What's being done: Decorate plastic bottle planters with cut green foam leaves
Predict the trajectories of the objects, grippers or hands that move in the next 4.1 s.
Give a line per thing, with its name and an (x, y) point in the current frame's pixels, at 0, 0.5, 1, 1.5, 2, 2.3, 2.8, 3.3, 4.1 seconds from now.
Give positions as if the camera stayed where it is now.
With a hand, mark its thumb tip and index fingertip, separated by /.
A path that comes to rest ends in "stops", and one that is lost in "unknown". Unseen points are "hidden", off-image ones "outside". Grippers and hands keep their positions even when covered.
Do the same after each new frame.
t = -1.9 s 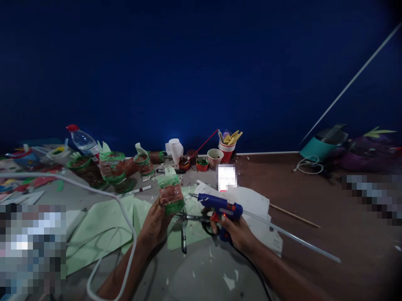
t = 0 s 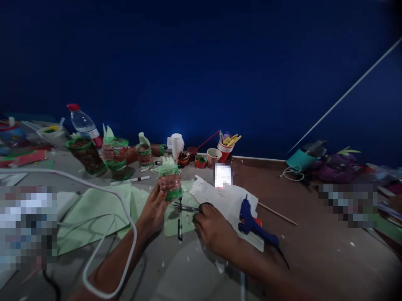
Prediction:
green and brown bottle planter with leaves: (170, 182) (171, 184) (175, 185) (181, 188) (182, 189) (183, 189) stops
small white paper strip: hidden hidden hidden (192, 199) (190, 201) (190, 201) (189, 203) stops
left hand: (164, 189)/(166, 178) (166, 191)/(170, 180) (173, 192)/(176, 182) (179, 199)/(180, 187) (180, 200)/(181, 188) (181, 200)/(183, 189) (183, 203)/(182, 188) (188, 208)/(182, 188) (184, 203)/(187, 191)
right hand: (199, 225)/(196, 226) (196, 224)/(194, 223) (202, 196)/(198, 192) (198, 199)/(197, 193) (196, 202)/(198, 188) (196, 202)/(198, 187) (195, 202)/(197, 187) stops

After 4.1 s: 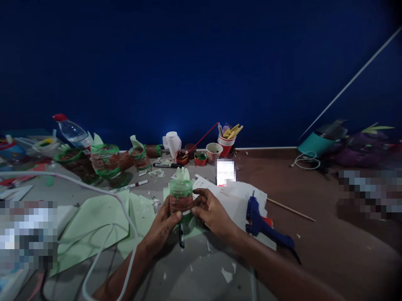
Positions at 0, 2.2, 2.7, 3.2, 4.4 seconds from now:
small white paper strip: (185, 212) (179, 206) (182, 209) hidden (190, 214)
left hand: (180, 211)/(184, 196) (168, 199)/(176, 193) (169, 198)/(179, 195) unknown
right hand: (193, 210)/(193, 193) (198, 200)/(196, 196) (199, 205)/(198, 195) (198, 199)/(197, 195) (196, 200)/(198, 194)

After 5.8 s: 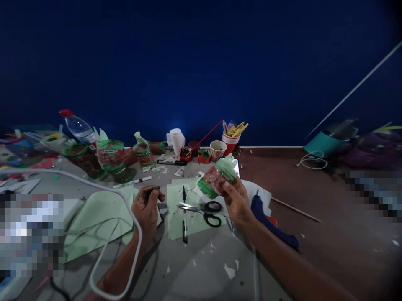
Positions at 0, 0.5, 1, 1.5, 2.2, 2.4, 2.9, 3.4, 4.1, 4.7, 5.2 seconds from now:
green and brown bottle planter with leaves: (216, 179) (216, 180) (221, 177) (220, 174) (191, 163) (175, 165) (158, 167) stops
white paper sheet: (250, 196) (250, 196) (250, 196) (250, 196) (250, 196) (250, 196) (250, 196) (250, 196) (250, 196) (225, 210) (223, 202)
left hand: (157, 189)/(156, 189) (144, 185)/(146, 186) (147, 185)/(141, 182) (157, 187)/(157, 187) (168, 197)/(170, 204) (167, 197)/(171, 198) (165, 197)/(169, 196) (167, 197)/(173, 196) (168, 198)/(173, 192) (171, 197)/(175, 196) (169, 201)/(176, 196)
right hand: (224, 182)/(224, 173) (223, 183)/(224, 172) (227, 180)/(227, 172) (227, 179)/(229, 170) (191, 169)/(195, 156) (173, 168)/(179, 156) (157, 173)/(162, 157) (170, 166)/(172, 151) (209, 185)/(207, 176) (214, 178)/(207, 175) (216, 165)/(211, 162)

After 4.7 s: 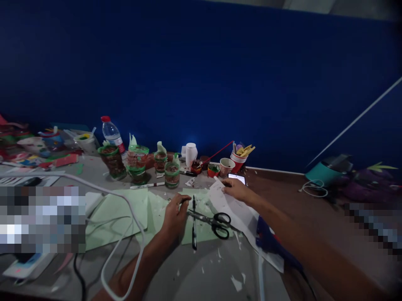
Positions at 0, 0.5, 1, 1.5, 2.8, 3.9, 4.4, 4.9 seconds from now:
green and brown bottle planter with leaves: (172, 174) (172, 174) (172, 174) (172, 175) (190, 185) hidden hidden hidden
white paper sheet: (240, 213) (236, 208) (231, 212) (243, 208) stops
right hand: (224, 190)/(218, 187) (228, 178)/(222, 175) (215, 180)/(212, 174) (172, 180)/(180, 164) (201, 197)/(199, 193) (203, 198)/(203, 203) stops

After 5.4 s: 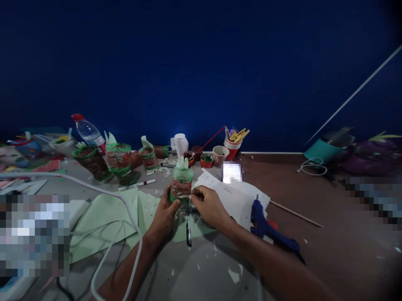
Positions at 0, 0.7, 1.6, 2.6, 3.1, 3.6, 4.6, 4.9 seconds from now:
green and brown bottle planter with leaves: (182, 183) (181, 183) (182, 183) (182, 183) (181, 183) (174, 176) (159, 173) (159, 173)
right hand: (192, 196)/(192, 199) (190, 196)/(190, 197) (189, 197)/(184, 189) (187, 194)/(183, 189) (192, 188)/(188, 183) (174, 183)/(176, 171) (185, 181)/(183, 171) (223, 188)/(219, 182)

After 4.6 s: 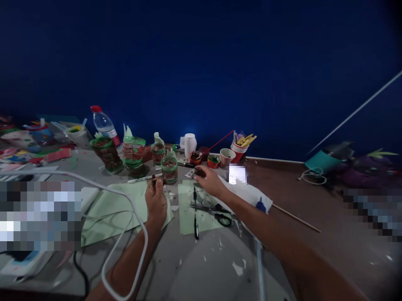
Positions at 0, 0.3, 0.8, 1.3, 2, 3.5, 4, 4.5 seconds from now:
white paper sheet: (246, 196) (246, 196) (245, 204) (243, 195) (263, 221) (220, 167) (218, 174) (215, 171)
black-handled scissors: (212, 212) (212, 212) (212, 212) (212, 212) hidden (212, 208) (214, 210) (231, 210)
left hand: (161, 179)/(163, 182) (182, 187)/(183, 188) (184, 189)/(185, 187) (187, 192)/(187, 188) (196, 200)/(198, 195) (188, 191)/(189, 192) (189, 192)/(193, 183) (186, 190)/(190, 181)
right hand: (195, 178)/(193, 169) (230, 187)/(226, 181) (228, 189)/(224, 177) (233, 172)/(224, 168) (225, 200)/(215, 198) (225, 216)/(218, 213) (230, 216)/(217, 206) (245, 218)/(234, 208)

